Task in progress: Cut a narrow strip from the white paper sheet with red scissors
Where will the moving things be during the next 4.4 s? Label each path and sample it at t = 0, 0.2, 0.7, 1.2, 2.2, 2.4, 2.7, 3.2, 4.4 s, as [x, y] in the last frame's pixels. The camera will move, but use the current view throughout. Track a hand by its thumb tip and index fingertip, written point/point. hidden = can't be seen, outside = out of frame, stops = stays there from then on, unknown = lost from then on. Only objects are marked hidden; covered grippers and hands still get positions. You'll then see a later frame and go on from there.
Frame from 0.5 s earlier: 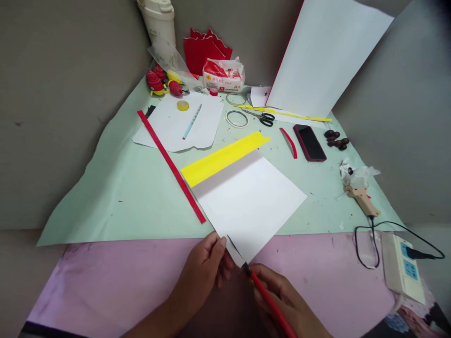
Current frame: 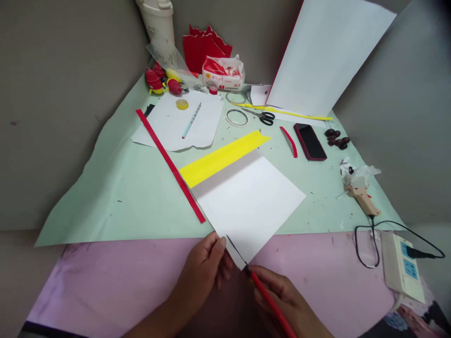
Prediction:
white paper sheet with yellow back: [244, 201] [243, 202] [242, 202] [242, 202] [238, 197] [237, 197] [236, 199] [237, 200] [241, 192]
red and yellow handled scissors: [256, 281] [256, 281] [256, 283] [256, 283] [257, 280] [256, 280] [257, 280] [259, 282] [263, 272]
left hand: [229, 239]/[229, 260] [226, 236]/[227, 257] [228, 238]/[228, 259] [228, 238]/[228, 259] [226, 236]/[230, 259] [227, 236]/[229, 258] [226, 235]/[226, 254] [226, 237]/[225, 257] [232, 231]/[231, 249]
right hand: [251, 287]/[238, 284] [253, 292]/[238, 286] [250, 290]/[243, 291] [250, 293]/[242, 291] [254, 285]/[241, 259] [254, 283]/[239, 259] [255, 285]/[240, 260] [257, 287]/[242, 265] [261, 275]/[247, 251]

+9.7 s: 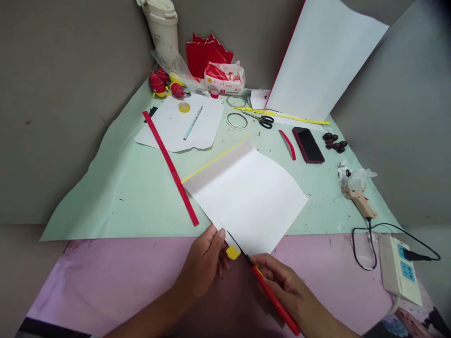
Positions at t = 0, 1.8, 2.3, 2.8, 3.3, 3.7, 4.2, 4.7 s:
white paper sheet with yellow back: [246, 197] [253, 175] [247, 162] [252, 158] [254, 154] [254, 153] [254, 153] [253, 160]
red and yellow handled scissors: [258, 274] [244, 242] [243, 233] [243, 227] stops
left hand: [227, 230]/[226, 248] [212, 169]/[219, 163] [206, 165]/[217, 162] [204, 164]/[214, 163] [200, 156]/[216, 167] [200, 155]/[217, 171] [199, 155]/[217, 167] [202, 159]/[217, 165]
right hand: [254, 274]/[247, 273] [245, 243]/[235, 240] unknown

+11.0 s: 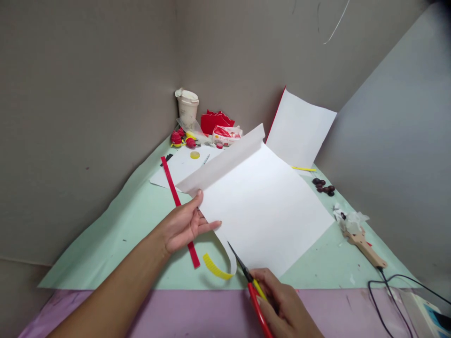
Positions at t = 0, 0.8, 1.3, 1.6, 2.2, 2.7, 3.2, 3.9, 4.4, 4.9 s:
white paper sheet with yellow back: [259, 201] [262, 201] [262, 201] [263, 202] [262, 203] [262, 203] [263, 203] [266, 205] [267, 206] [270, 208]
left hand: [207, 194]/[214, 196] [208, 196]/[214, 196] [209, 197]/[217, 197] [211, 197]/[217, 197] [210, 196]/[216, 196] [210, 196]/[217, 196] [211, 197]/[218, 199] [213, 198]/[220, 199] stops

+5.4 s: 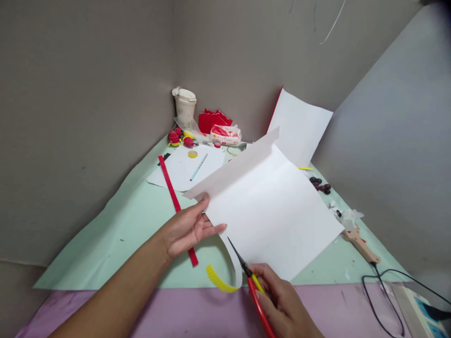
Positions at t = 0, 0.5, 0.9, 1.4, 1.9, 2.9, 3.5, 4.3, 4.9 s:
left hand: [212, 197]/[218, 196] [207, 194]/[214, 193] [209, 196]/[217, 197] [210, 196]/[217, 197] [209, 197]/[216, 197] [207, 196]/[210, 196] [206, 196]/[211, 197] [210, 198]/[211, 203] [210, 199]/[209, 206]

